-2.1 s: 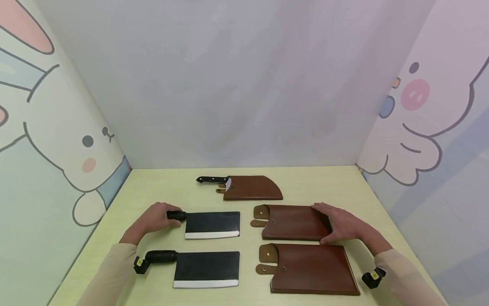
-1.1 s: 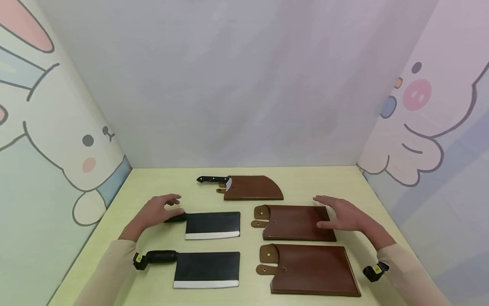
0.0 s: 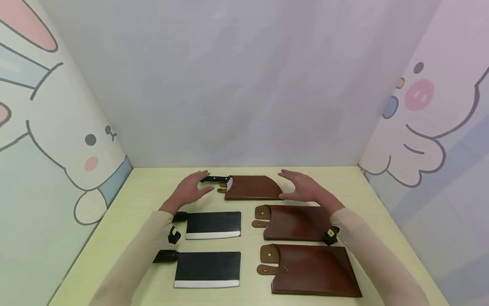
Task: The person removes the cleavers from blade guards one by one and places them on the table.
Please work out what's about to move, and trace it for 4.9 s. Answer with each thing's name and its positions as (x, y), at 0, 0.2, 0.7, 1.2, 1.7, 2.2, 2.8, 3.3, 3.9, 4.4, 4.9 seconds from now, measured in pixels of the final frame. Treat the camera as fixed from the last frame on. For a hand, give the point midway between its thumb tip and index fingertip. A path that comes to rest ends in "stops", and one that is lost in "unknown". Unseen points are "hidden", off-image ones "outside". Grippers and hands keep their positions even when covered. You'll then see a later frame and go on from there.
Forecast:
right hand: (281, 187) (276, 185) (265, 185) (261, 186) (259, 188) (259, 189) (262, 184) (265, 184) (267, 185) (269, 184) (272, 182)

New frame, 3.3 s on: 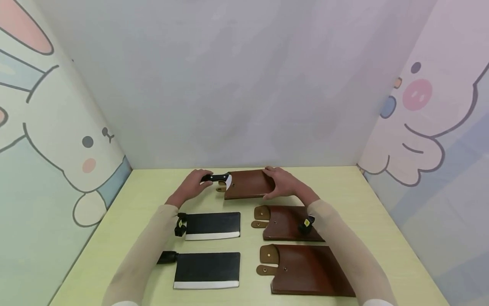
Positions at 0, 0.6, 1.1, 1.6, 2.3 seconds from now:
brown leather blade guard with curved end: (252, 184) (253, 185) (255, 184) (258, 183) (263, 184)
right hand: (264, 185) (265, 185) (268, 185) (271, 183) (275, 184)

